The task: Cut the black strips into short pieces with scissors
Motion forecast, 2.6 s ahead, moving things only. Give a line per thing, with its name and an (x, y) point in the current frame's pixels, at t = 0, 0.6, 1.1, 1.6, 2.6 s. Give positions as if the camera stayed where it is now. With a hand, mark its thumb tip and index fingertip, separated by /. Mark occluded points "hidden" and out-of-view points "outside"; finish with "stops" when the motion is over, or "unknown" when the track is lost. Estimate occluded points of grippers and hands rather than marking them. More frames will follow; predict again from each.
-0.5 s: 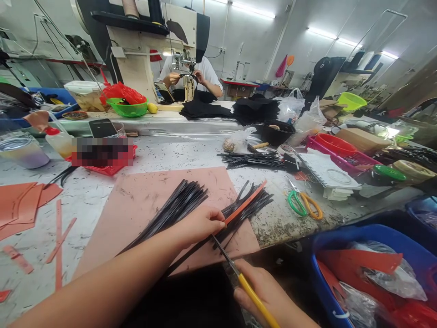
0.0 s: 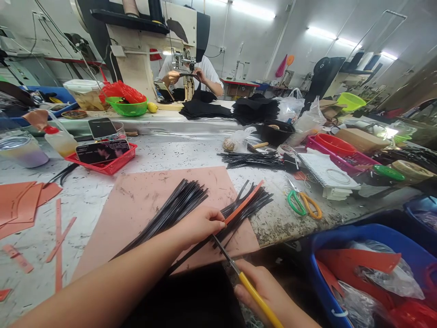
scissors with yellow and green handles: (242, 276) (243, 282) (227, 265) (224, 258) (48, 292)
red-orange measuring strip: (244, 204) (245, 221) (245, 221) (212, 234) outside
long uncut black strips: (191, 252) (202, 244) hidden hidden outside
left hand: (226, 225)/(225, 229) (202, 244)/(200, 258) unknown
right hand: (231, 287)/(226, 279) (232, 285)/(228, 276) (230, 260)/(222, 253) (231, 259)/(217, 252) outside/(10, 271)

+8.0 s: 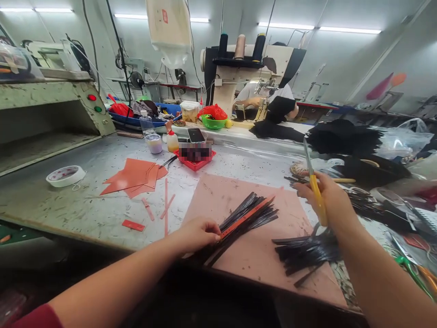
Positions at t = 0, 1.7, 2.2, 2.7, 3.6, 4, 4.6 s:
scissors with yellow and green handles: hidden (247, 285) (226, 281) (217, 276) (229, 254) (235, 256) (382, 246)
red-orange measuring strip: (246, 217) (252, 244) (252, 244) (285, 259) (173, 314) (196, 268) (233, 286)
long uncut black strips: (208, 248) (199, 257) (53, 240) (90, 248) (180, 268) (191, 271) (215, 282)
left hand: (220, 239)/(219, 241) (204, 255)/(199, 271) (109, 224)/(118, 224) unknown

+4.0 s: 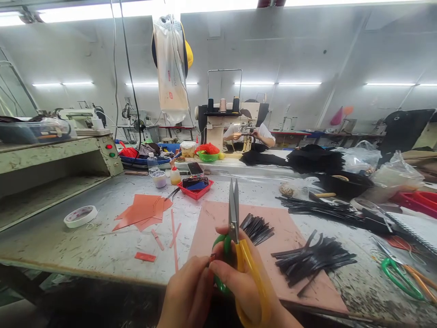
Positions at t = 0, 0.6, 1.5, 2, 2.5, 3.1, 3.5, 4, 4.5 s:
scissors with yellow and green handles: (237, 246) (296, 218) (363, 176) (316, 124) (202, 167) (173, 194) (179, 200) (194, 202) (246, 170)
red-orange measuring strip: (214, 258) (239, 269) (298, 235) (260, 198) (175, 285) (125, 305) (150, 233) (165, 231) (203, 214)
long uncut black strips: (210, 262) (227, 267) (278, 234) (228, 238) (135, 289) (142, 232) (145, 243) (161, 239) (198, 224)
left hand: (213, 268)/(223, 260) (211, 284)/(219, 290) unknown
right hand: (211, 266)/(219, 233) (260, 227)/(269, 202) (335, 158)/(366, 131) (273, 127)/(291, 102) (170, 186)/(176, 154) (146, 207)/(155, 179) (148, 215)/(160, 186) (167, 214)/(176, 188) (218, 178)/(225, 157)

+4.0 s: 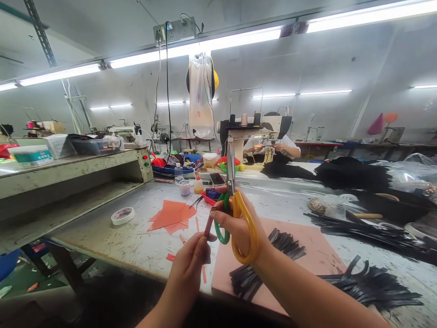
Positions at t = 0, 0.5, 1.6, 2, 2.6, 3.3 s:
scissors with yellow and green handles: (235, 205) (282, 179) outside outside outside outside
red-orange measuring strip: (208, 228) (240, 217) outside (401, 272) (387, 268) (389, 269)
long uncut black strips: (206, 234) (236, 225) (339, 281) (326, 292) stops
left hand: (207, 236)/(216, 240) (230, 250)/(235, 248) (367, 281)/(363, 288) (359, 287)/(357, 294) (361, 285)/(357, 290) (364, 286)/(361, 289)
right hand: (213, 213)/(217, 192) (256, 186)/(262, 167) outside outside outside outside

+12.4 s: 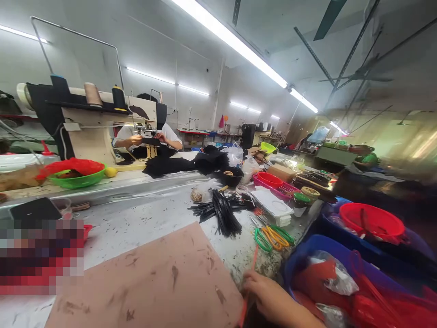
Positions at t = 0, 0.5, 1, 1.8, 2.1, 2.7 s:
red-orange measuring strip: (250, 282) (222, 226) (227, 221) stops
right hand: (260, 298)/(242, 294) (217, 228)/(216, 224) (142, 309)/(129, 316) unknown

